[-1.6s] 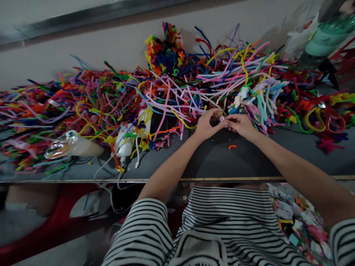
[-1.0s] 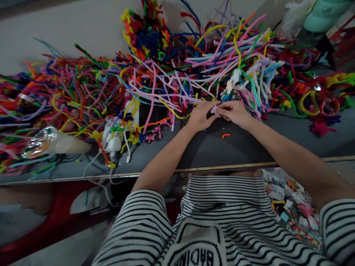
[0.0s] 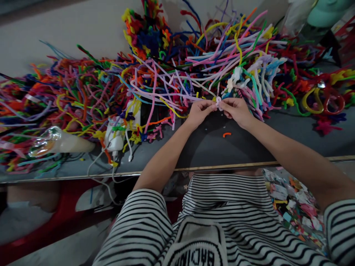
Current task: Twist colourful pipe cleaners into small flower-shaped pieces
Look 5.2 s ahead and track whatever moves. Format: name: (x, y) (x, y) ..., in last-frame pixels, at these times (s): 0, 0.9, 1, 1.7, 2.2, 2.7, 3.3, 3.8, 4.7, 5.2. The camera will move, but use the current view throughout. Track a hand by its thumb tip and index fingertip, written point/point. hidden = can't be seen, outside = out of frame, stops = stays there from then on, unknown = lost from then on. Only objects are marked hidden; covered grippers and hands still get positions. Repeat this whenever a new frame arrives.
light pink pipe cleaner flower: (219, 104) (219, 104) (219, 104) (219, 105) (218, 109) (217, 107) (217, 108) (216, 113) (216, 113) (216, 110)
left hand: (217, 105)/(216, 108) (218, 106)/(216, 105) (218, 107)/(216, 105) (217, 107)/(216, 111) (217, 104)/(217, 105) (214, 99)/(214, 106) (223, 115)/(220, 100) (219, 116)/(219, 108) (220, 116)/(220, 107) (217, 106)/(217, 108)
right hand: (215, 101)/(219, 108) (216, 102)/(219, 108) (216, 102)/(220, 108) (215, 104)/(219, 110) (215, 109)/(217, 112) (217, 106)/(217, 108) (215, 107)/(217, 110) (212, 112)/(216, 116) (214, 112)/(217, 115) (217, 112)/(216, 113)

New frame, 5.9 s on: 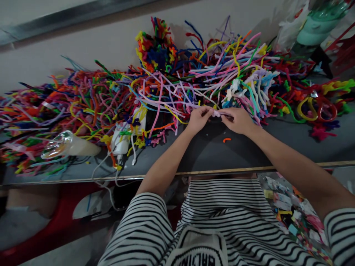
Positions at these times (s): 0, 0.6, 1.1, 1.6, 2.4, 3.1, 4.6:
left hand: (214, 110)/(214, 112) (219, 121)/(223, 118) (218, 112)/(219, 104) (220, 116)/(222, 104) (211, 118)/(217, 114) (217, 115)/(215, 121) (218, 114)/(216, 117)
right hand: (221, 117)/(215, 114) (221, 112)/(219, 113) (218, 114)/(216, 115) (221, 107)/(222, 113) (218, 117)/(222, 123) (219, 118)/(220, 119) (214, 118)/(219, 121)

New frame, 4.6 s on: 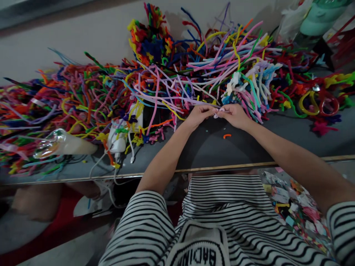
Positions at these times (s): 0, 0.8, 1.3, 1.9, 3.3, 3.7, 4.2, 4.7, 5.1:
left hand: (219, 109)/(217, 113) (216, 107)/(213, 110) (216, 107)/(215, 108) (222, 109)/(217, 111) (224, 114)/(222, 109) (221, 114)/(221, 110) (219, 111)/(219, 106) (219, 108)/(219, 97) (217, 105)/(215, 105)
right hand: (214, 114)/(219, 117) (216, 107)/(221, 118) (216, 107)/(221, 118) (228, 100)/(225, 98) (223, 101)/(221, 102) (220, 105)/(221, 108) (218, 109)/(218, 112) stops

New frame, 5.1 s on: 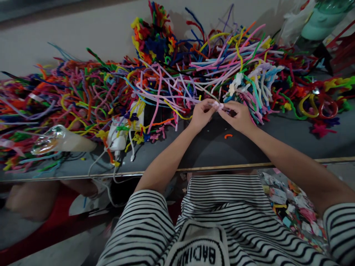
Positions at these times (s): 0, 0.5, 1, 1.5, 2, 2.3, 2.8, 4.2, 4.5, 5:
light pink pipe cleaner flower: (218, 106) (220, 110) (221, 110) (219, 113) stops
left hand: (219, 105)/(217, 105) (221, 106)/(218, 109) (217, 109)/(216, 114) (215, 110)/(218, 109) (215, 113)/(218, 113) (216, 114)/(218, 114) (219, 113)/(216, 117) (216, 106)/(216, 111) (215, 106)/(213, 115) (216, 113)/(216, 110)

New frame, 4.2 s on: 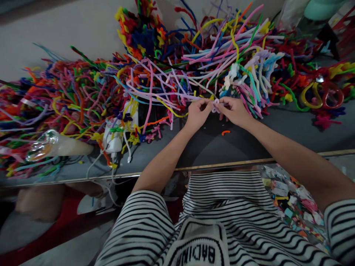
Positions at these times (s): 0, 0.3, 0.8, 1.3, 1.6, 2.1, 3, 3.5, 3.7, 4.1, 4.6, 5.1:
left hand: (212, 101)/(212, 107) (211, 102)/(209, 112) (212, 108)/(213, 105) (213, 109)/(216, 105) (213, 108)/(214, 106) (212, 107)/(215, 106) (217, 105)/(215, 104) (213, 103)/(213, 104) (213, 107)/(211, 108) (213, 102)/(212, 102) (215, 102)/(213, 104) (216, 102)/(213, 108)
right hand: (212, 105)/(216, 109) (212, 109)/(215, 109) (212, 107)/(215, 110) (213, 107)/(216, 110) (213, 106)/(216, 109) (212, 106)/(216, 109) (213, 103)/(218, 108) (218, 101)/(220, 110) (216, 106)/(219, 113) (215, 102)/(212, 98) (212, 106)/(215, 103) (212, 106)/(214, 107)

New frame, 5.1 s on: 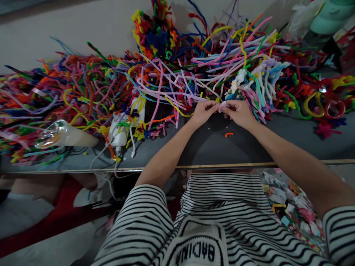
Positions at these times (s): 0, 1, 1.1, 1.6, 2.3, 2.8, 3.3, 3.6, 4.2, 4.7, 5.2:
left hand: (222, 104)/(218, 110) (221, 111)/(220, 102) (220, 110)/(221, 101) (219, 108)/(223, 103) (221, 109)/(223, 108) (221, 108)/(221, 108) (220, 105)/(219, 105) (219, 104)/(218, 106) (223, 107)/(221, 110) (219, 102)/(218, 105) (222, 106)/(222, 103)
right hand: (218, 108)/(219, 109) (222, 101)/(221, 109) (222, 100)/(221, 109) (220, 105)/(222, 109) (219, 107)/(223, 111) (218, 107)/(223, 112) (217, 109)/(220, 111) (217, 107)/(221, 107) (219, 105)/(224, 110) (221, 103)/(221, 104) (222, 105)/(223, 109)

